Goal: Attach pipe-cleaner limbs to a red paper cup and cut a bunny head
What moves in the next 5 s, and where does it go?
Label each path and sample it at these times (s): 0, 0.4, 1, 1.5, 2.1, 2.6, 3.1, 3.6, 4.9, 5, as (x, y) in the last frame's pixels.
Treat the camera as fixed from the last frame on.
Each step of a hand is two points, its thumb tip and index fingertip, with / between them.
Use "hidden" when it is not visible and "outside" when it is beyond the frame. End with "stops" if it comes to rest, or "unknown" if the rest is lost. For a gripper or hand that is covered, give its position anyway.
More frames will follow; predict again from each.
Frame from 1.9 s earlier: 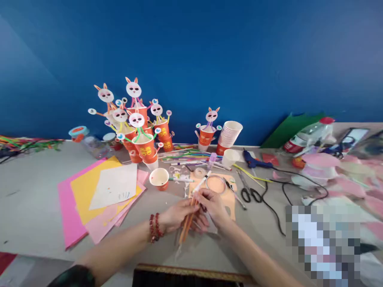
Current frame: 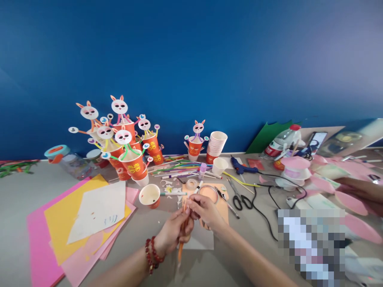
bundle of orange straws: (183, 231) (175, 215) (173, 208) (169, 199) (168, 201) (170, 203) (173, 214) (172, 217) (182, 209) (180, 206)
roll of clear tape: (191, 184) (191, 184) (187, 186) (189, 202) (188, 201) (187, 209) (187, 209) (183, 205) (194, 205) (193, 206)
left hand: (190, 206)/(192, 217) (181, 196)/(184, 205) (176, 193)/(181, 201) (171, 197)/(181, 199) (172, 201)/(180, 206) (172, 206)/(180, 214) (174, 197)/(180, 206) (172, 193)/(173, 201) (185, 211)/(190, 217) (183, 209)/(191, 211)
right hand: (188, 199)/(190, 208) (201, 190)/(198, 189) (192, 191)/(192, 191) (198, 204)/(197, 205) (196, 204)/(194, 198) (192, 200)/(192, 205) (187, 212)/(187, 205) (190, 209)/(184, 203) (192, 203)/(188, 203) (196, 197)/(186, 206)

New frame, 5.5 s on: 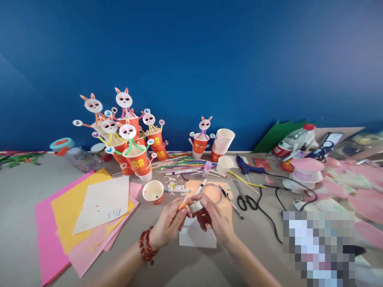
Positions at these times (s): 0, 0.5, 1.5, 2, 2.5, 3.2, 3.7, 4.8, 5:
bundle of orange straws: (183, 205) (181, 202) (183, 207) (184, 210) (183, 208) (185, 213) (185, 215) (184, 213) (184, 209)
roll of clear tape: (195, 206) (194, 207) (196, 213) (197, 217) (197, 215) (191, 201) (190, 200) (193, 201) (194, 203)
right hand: (201, 198)/(192, 202) (200, 199)/(191, 203) (201, 215)/(200, 214) (197, 218)/(201, 217) (198, 215)/(201, 216) (197, 207)/(199, 208) (196, 207)/(199, 213) (203, 207)/(205, 213) (203, 209)/(204, 214)

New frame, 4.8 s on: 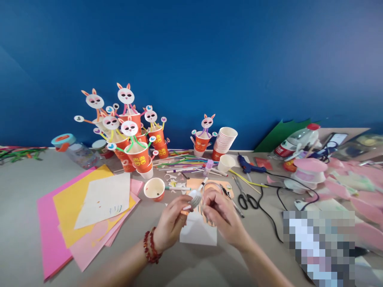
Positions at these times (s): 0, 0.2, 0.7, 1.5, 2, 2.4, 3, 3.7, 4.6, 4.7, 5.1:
bundle of orange straws: (185, 210) (185, 207) (186, 205) (181, 203) (182, 206) (183, 207) (181, 202) (181, 204) (181, 215) stops
roll of clear tape: (194, 199) (195, 201) (198, 202) (196, 198) (195, 199) (194, 198) (193, 198) (195, 198) (212, 213) (208, 216) (203, 213)
left hand: (185, 212)/(192, 212) (186, 209)/(194, 210) (189, 206)/(194, 213) (183, 206)/(192, 210) (184, 208)/(193, 210) (184, 210)/(193, 211) (183, 204)/(191, 207) (185, 201)/(191, 207) (187, 198)/(194, 207) (188, 199)/(195, 208) (191, 201)/(196, 211)
right hand: (205, 205)/(206, 211) (205, 207)/(206, 212) (210, 206)/(212, 213) (202, 199)/(204, 200) (204, 193)/(203, 197) (202, 194)/(202, 196) (202, 195)/(201, 197) (206, 195)/(205, 200) (220, 194)/(219, 197) (215, 195)/(215, 199) (200, 198)/(202, 203)

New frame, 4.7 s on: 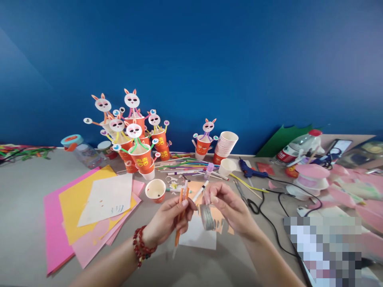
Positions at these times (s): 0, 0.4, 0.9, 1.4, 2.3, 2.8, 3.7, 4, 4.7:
bundle of orange straws: (180, 217) (180, 217) (171, 208) (173, 198) stops
roll of clear tape: (206, 217) (202, 214) (194, 205) (190, 203) (188, 205) (188, 204) (191, 201) stops
left hand: (188, 200)/(194, 209) (191, 202)/(195, 212) (188, 197)/(189, 210) (188, 195)/(185, 209) stops
right hand: (214, 196)/(214, 201) (200, 199)/(201, 204) (201, 196)/(201, 199) (197, 194)/(196, 196) (196, 191)/(195, 193) (196, 190)/(196, 192) (197, 188)/(196, 191) stops

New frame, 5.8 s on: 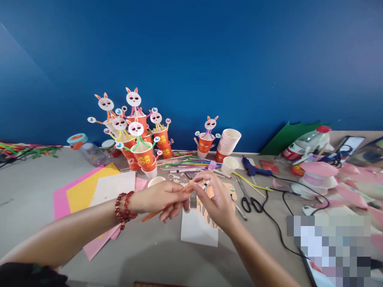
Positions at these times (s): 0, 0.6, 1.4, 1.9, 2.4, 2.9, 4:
bundle of orange straws: (171, 203) (171, 206) (176, 201) (175, 203) (175, 209) (175, 209) (184, 199)
roll of clear tape: (193, 200) (196, 204) (193, 207) (195, 204) (198, 209) (197, 212) (197, 212)
left hand: (192, 193)/(186, 211) (192, 199)/(186, 215) (189, 200)/(183, 214) (189, 199)/(186, 215) (192, 202)/(189, 219) (192, 202)/(188, 218) (194, 201)/(187, 208)
right hand: (197, 184)/(196, 182) (192, 188)/(192, 189) (190, 196)/(191, 196) (205, 193)/(199, 189) (193, 192)/(197, 197) (193, 193)/(199, 199) (189, 196)/(197, 202)

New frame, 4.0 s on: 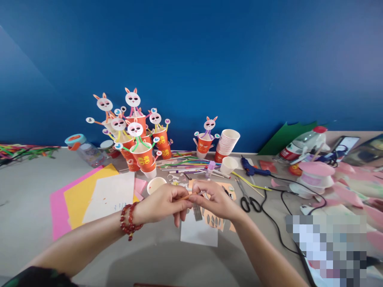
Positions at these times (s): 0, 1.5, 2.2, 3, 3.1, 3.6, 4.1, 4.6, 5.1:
bundle of orange straws: (184, 199) (188, 190) (190, 188) (184, 184) (184, 184) (180, 177) (177, 170) (180, 178) (175, 197)
roll of clear tape: (197, 212) (193, 202) (189, 203) (185, 194) (185, 194) (189, 201) (190, 202) (197, 196) (205, 198)
left hand: (194, 202)/(187, 208) (184, 194)/(191, 184) (185, 189)/(193, 188) (180, 184)/(188, 180) (180, 184)/(188, 180) (177, 177)/(184, 172) (178, 173)/(184, 169) (184, 177)/(187, 177) (184, 181)/(188, 183)
right hand: (189, 196)/(197, 202) (193, 183)/(201, 194) (204, 182)/(203, 195) (180, 202)/(188, 195) (182, 199)/(187, 194) (187, 209)/(193, 208) (188, 205)/(199, 214) (198, 207)/(197, 203) (205, 207)/(206, 204)

